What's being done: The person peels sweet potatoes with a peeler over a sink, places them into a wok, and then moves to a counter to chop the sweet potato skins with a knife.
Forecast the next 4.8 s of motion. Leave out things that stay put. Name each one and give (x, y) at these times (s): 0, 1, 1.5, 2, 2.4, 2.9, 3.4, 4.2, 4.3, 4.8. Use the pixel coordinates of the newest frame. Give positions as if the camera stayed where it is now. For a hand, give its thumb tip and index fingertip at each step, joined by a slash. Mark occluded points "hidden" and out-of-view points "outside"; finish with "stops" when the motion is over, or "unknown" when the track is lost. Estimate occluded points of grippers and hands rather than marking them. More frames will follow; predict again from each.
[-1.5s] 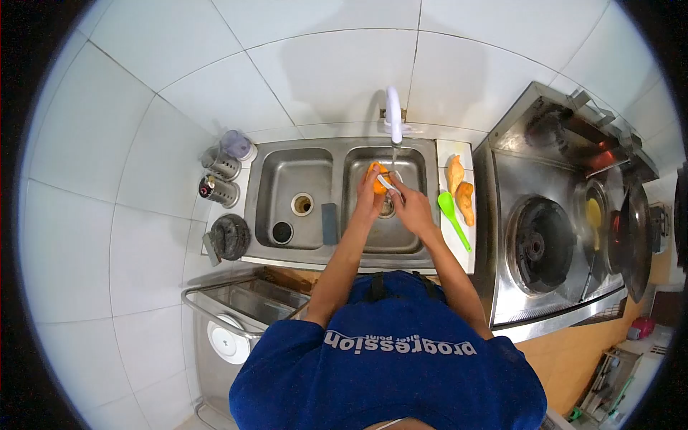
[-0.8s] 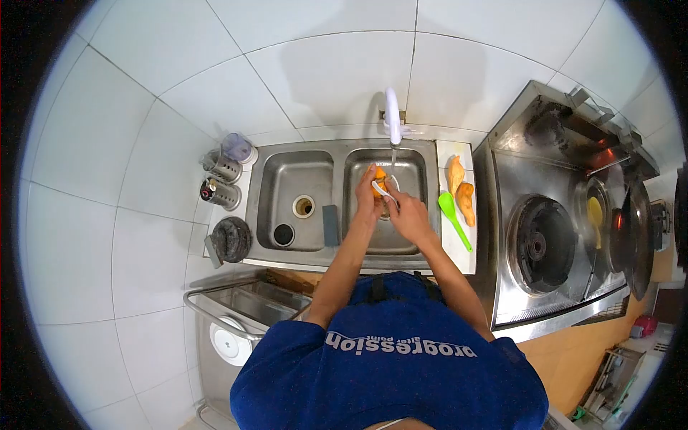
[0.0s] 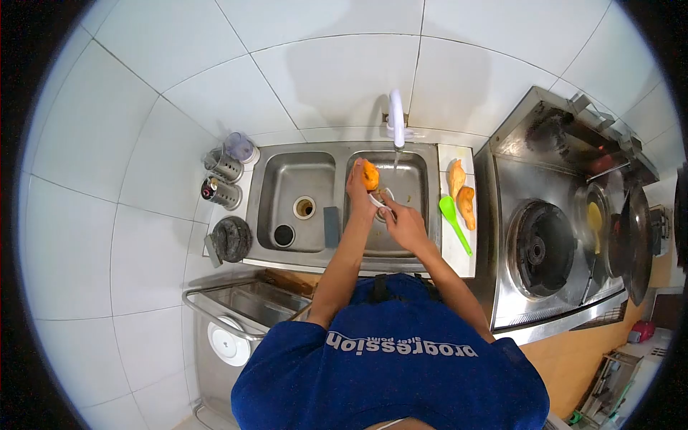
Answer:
white Y-shaped peeler: (381, 202) (381, 191) (389, 188) (389, 185) (384, 194) (380, 201) (380, 190) (375, 191) (378, 183) (380, 193)
left hand: (357, 160)/(363, 158) (363, 163)/(365, 159) (352, 162)/(361, 160) (366, 162)/(373, 164) (358, 162)/(366, 163) (356, 165)/(367, 166) (349, 168)/(359, 166) (342, 167)/(350, 164) (346, 168)/(353, 166) (354, 171)/(363, 169)
right hand: (384, 206)/(384, 188) (384, 195)/(385, 178) (390, 197)/(390, 181) (393, 193)/(393, 175) (387, 202)/(386, 185) (382, 207)/(381, 188) (383, 199)/(381, 184) (378, 202)/(377, 185) (380, 192)/(380, 176) (383, 201)/(383, 186)

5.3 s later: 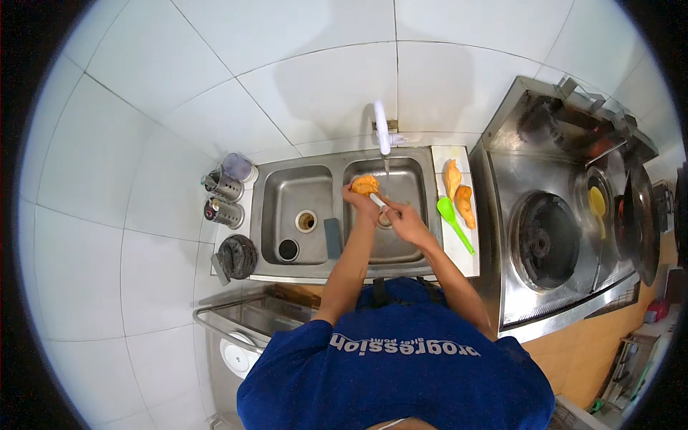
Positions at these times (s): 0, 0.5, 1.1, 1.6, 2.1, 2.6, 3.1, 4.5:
orange sweet potato: (365, 185) (377, 182) (370, 177) (367, 194) (361, 189) (350, 186) (350, 189) (355, 188)
white Y-shaped peeler: (380, 202) (395, 185) (398, 193) (375, 202) (371, 200) (368, 211) (371, 207) (383, 205)
left hand: (349, 179)/(359, 173) (365, 167)/(374, 168) (359, 162)/(365, 164) (360, 178)/(366, 179) (352, 175)/(356, 175) (337, 169)/(342, 169) (335, 173)/(338, 172) (344, 173)/(351, 172)
right hand: (385, 209)/(382, 198) (396, 190)/(396, 175) (401, 199)/(400, 185) (379, 208)/(378, 194) (375, 205)/(375, 190) (373, 214)/(371, 199) (375, 214)/(373, 201) (388, 210)/(386, 199)

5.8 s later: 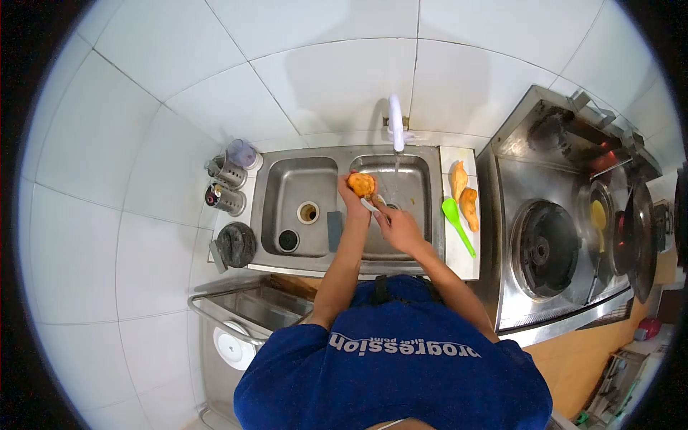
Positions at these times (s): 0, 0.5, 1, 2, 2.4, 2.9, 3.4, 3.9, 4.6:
orange sweet potato: (361, 184) (369, 185) (365, 183) (368, 182) (366, 189) (373, 188) (372, 189) (365, 182) (370, 169)
white Y-shaped peeler: (374, 205) (386, 187) (379, 188) (385, 191) (378, 197) (380, 195) (394, 190) (383, 193) (405, 194)
left hand: (347, 172)/(355, 170) (359, 167)/(364, 168) (346, 169)/(359, 167) (360, 170)/(368, 160) (356, 173)/(366, 166) (360, 178)/(369, 175) (374, 193)/(376, 173) (350, 168)/(365, 167) (363, 153)/(367, 155)
right hand: (378, 211)/(375, 198) (390, 193)/(389, 180) (383, 197)/(381, 184) (389, 199)/(388, 183) (383, 204)/(382, 188) (384, 202)/(384, 188) (397, 197)/(395, 181) (387, 202)/(387, 184) (405, 199)/(405, 185)

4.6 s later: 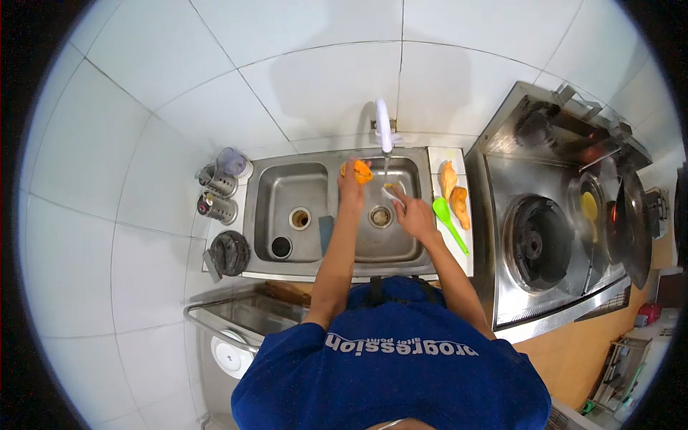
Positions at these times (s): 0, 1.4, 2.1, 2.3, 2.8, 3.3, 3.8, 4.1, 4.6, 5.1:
orange sweet potato: (359, 172) (358, 189) (383, 197) (377, 211) (378, 198) (366, 197) (360, 197) (353, 191) (354, 194) (361, 194)
white Y-shaped peeler: (394, 195) (395, 201) (397, 209) (395, 209) (401, 230) (399, 227) (392, 206) (391, 206) (379, 213) (370, 198)
left hand: (351, 156)/(355, 159) (366, 177)/(356, 175) (390, 190)/(383, 188) (384, 208)/(373, 202) (385, 196)/(381, 191) (368, 194)/(369, 188) (363, 195)/(362, 187) (348, 186)/(356, 178) (357, 191)/(355, 179) (347, 182)/(359, 181)
right hand: (395, 200)/(395, 186) (395, 206)/(398, 188) (397, 220)/(401, 208) (395, 216)/(398, 208) (397, 234)/(397, 234) (396, 233)/(396, 231) (391, 213)/(388, 198) (396, 201)/(385, 192) (380, 217)/(380, 186) (369, 208)/(370, 185)

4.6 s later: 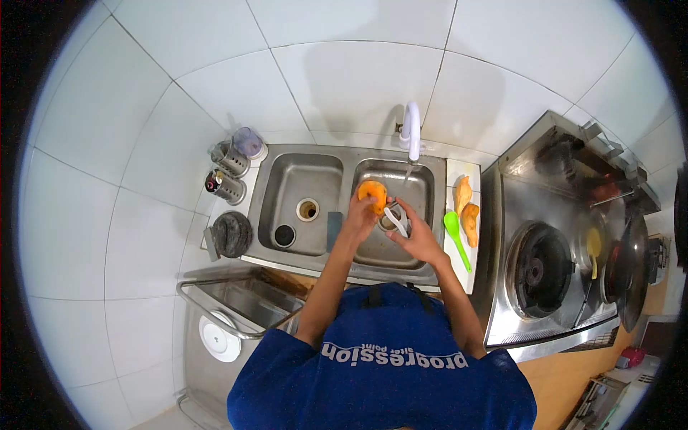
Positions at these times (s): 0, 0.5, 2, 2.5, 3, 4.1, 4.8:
orange sweet potato: (372, 196) (378, 197) (371, 216) (367, 216) (364, 216) (366, 211) (368, 209)
white Y-shaped peeler: (396, 219) (388, 203) (392, 213) (399, 209) (400, 213) (403, 199) (394, 200)
left hand: (376, 193)/(375, 180) (367, 182)/(378, 184) (371, 190)/(375, 204) (368, 191)/(371, 203) (366, 191)/(369, 199) (360, 188)/(367, 194) (359, 189)/(367, 195)
right hand: (395, 224)/(401, 193) (386, 213)/(390, 190) (397, 224)/(384, 208) (407, 217)/(393, 203) (405, 222)/(390, 208) (410, 211)/(395, 194) (404, 211)/(390, 195)

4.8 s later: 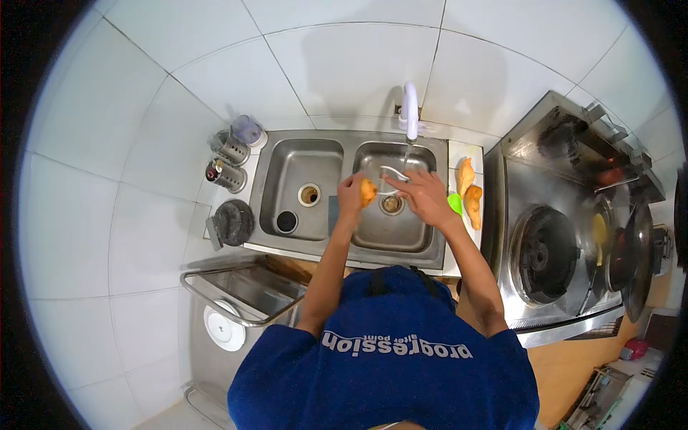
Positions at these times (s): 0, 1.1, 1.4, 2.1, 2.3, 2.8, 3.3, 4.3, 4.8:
orange sweet potato: (368, 191) (367, 197) (368, 195) (376, 192) (368, 189) (373, 191) (364, 189) (360, 174) (356, 172)
white Y-shaped peeler: (393, 181) (395, 185) (396, 193) (396, 186) (406, 181) (392, 186) (412, 186) (378, 193) (384, 194)
left hand: (358, 171)/(366, 177) (361, 177)/(363, 180) (357, 172)/(364, 179) (376, 176)/(378, 175) (365, 170)/(376, 178) (370, 168)/(376, 175) (359, 167)/(369, 174) (348, 158)/(356, 158) (347, 154)/(348, 156)
right hand: (403, 192)/(389, 175) (411, 186)/(390, 179) (413, 194)/(391, 188) (412, 194)/(390, 185) (418, 193)/(400, 178) (406, 196)/(388, 184) (424, 194)/(406, 183) (381, 201)/(379, 181) (388, 205)/(384, 186)

